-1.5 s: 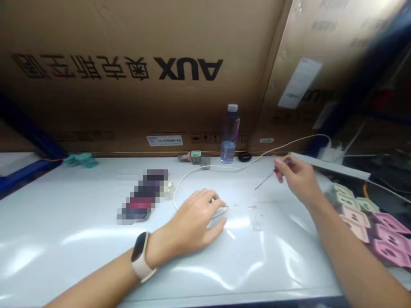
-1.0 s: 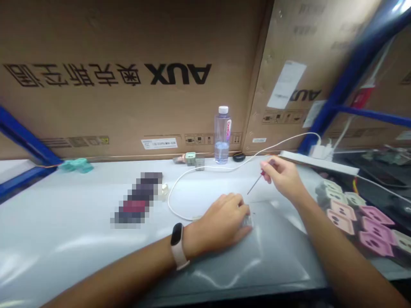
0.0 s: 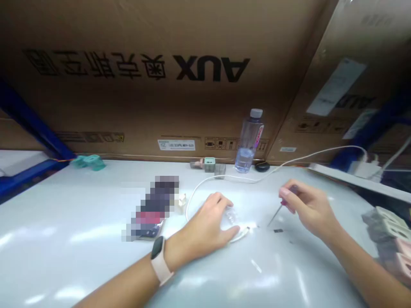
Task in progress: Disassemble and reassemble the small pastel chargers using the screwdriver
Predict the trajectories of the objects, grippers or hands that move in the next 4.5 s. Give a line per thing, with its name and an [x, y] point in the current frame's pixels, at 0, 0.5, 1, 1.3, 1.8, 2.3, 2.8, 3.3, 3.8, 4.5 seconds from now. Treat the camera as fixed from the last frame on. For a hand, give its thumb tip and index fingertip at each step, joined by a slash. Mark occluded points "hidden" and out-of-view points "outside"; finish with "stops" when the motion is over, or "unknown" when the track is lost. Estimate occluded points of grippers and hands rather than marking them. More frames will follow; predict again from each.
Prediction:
small screwdriver with red and purple handle: [283, 204] [288, 205] [287, 207] [286, 207] [283, 205] [270, 206] stops
clear plastic charger housing: [230, 218] [230, 222] [233, 215] [234, 217] [236, 221] [238, 223] [236, 223] stops
small dark metal plate: [278, 230] [278, 230] [278, 230] [278, 230] [259, 230] [246, 228] [243, 224] stops
left hand: [234, 228]/[234, 210] [238, 230]/[233, 210] [235, 221]/[241, 210] [236, 225]/[242, 214] [237, 229]/[245, 218] [240, 233]/[249, 222] [240, 232]/[249, 221] [242, 229]/[248, 219] [239, 227]/[245, 215] [239, 228]/[247, 216]
right hand: [278, 189]/[283, 203] [283, 190]/[287, 205] [280, 193]/[287, 206] [279, 193]/[287, 206] [282, 186]/[284, 200] [275, 190]/[275, 202] [271, 191]/[272, 202] [271, 189]/[272, 199] [275, 187]/[275, 199] [269, 189]/[273, 202]

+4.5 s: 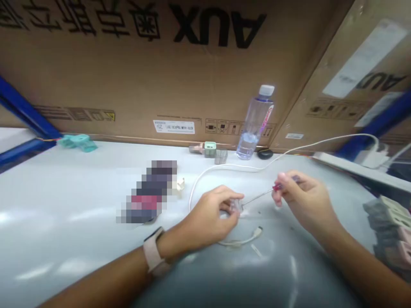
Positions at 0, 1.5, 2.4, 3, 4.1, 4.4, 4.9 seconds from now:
clear plastic charger housing: [235, 206] [237, 207] [236, 205] [236, 205] [242, 215] stops
small dark metal plate: [242, 207] hidden hidden hidden [245, 219] [247, 219] hidden
left hand: [240, 214]/[248, 201] [244, 211]/[249, 209] [242, 216]/[248, 200] [242, 215]/[248, 201] [248, 226]/[257, 213] stops
right hand: [276, 174]/[277, 188] [276, 174]/[275, 189] [275, 174]/[274, 187] [277, 173]/[275, 184] [278, 181]/[271, 181] stops

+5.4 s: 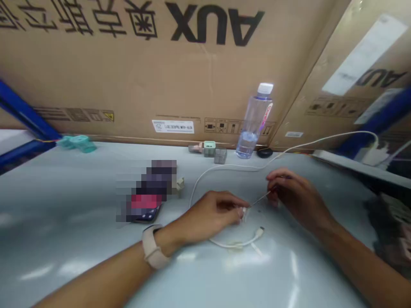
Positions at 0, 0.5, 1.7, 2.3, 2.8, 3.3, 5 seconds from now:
small screwdriver with red and purple handle: [270, 192] [269, 193] [270, 193] [270, 193] [271, 192] [279, 191] [272, 195]
tiny screw: [259, 211] [259, 211] [259, 211] [259, 211] [259, 211] [259, 211] [242, 211]
left hand: [247, 213]/[252, 211] [248, 215]/[250, 209] [248, 218]/[249, 209] [247, 218]/[249, 209] [247, 222]/[249, 209] [247, 222]/[250, 210] [243, 227]/[248, 208]
right hand: [271, 180]/[269, 180] [272, 179]/[269, 181] [275, 178]/[275, 189] [275, 177]/[274, 189] [275, 176]/[275, 190] [288, 171]/[284, 186] [279, 174]/[276, 192]

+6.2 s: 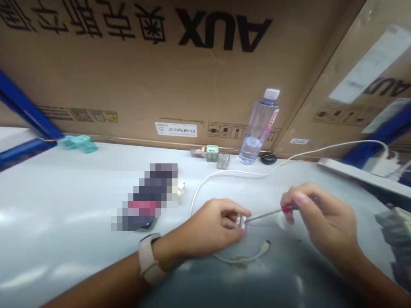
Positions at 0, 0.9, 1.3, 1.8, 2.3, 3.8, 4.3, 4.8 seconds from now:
left hand: [249, 237]/[253, 219] [249, 240]/[247, 222] [250, 242]/[248, 223] stops
right hand: [291, 190]/[286, 210] [296, 193]/[292, 211] [295, 194]/[292, 213] [295, 194]/[291, 212] [295, 195]/[291, 213] [297, 195]/[293, 214] [296, 203]/[295, 220] unknown

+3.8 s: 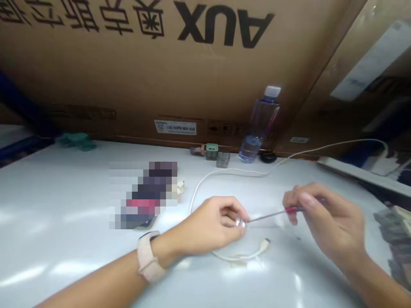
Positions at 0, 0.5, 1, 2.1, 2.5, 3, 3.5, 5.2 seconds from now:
small screwdriver with red and purple handle: [286, 211] [286, 215] hidden [287, 220] [287, 220] [289, 219] [293, 214] [305, 210]
clear plastic charger housing: [241, 223] [240, 223] [240, 220] [242, 219] [242, 220] [242, 222] [242, 214] [242, 214]
left hand: [251, 238]/[247, 225] [251, 237]/[248, 224] [251, 233]/[248, 223] [250, 235]/[248, 218] [251, 236]/[250, 220] [250, 236]/[248, 223] [254, 226]/[246, 212] [252, 228]/[247, 212]

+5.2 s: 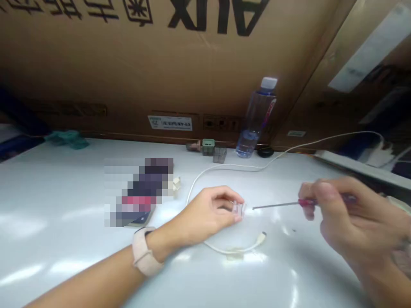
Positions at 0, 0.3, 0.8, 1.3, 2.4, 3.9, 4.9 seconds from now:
small screwdriver with red and purple handle: [301, 203] [280, 203] [284, 201] [285, 201] [290, 198] [280, 196] [282, 195]
tiny screw: [254, 208] [254, 216] [253, 214] [253, 215] [253, 210] [246, 210] [246, 209]
right hand: [308, 186]/[307, 203] [280, 188]/[286, 205] [285, 185]/[291, 205] [288, 184]/[292, 205] [295, 178]/[295, 200] [284, 173]/[284, 196] [287, 173]/[285, 195]

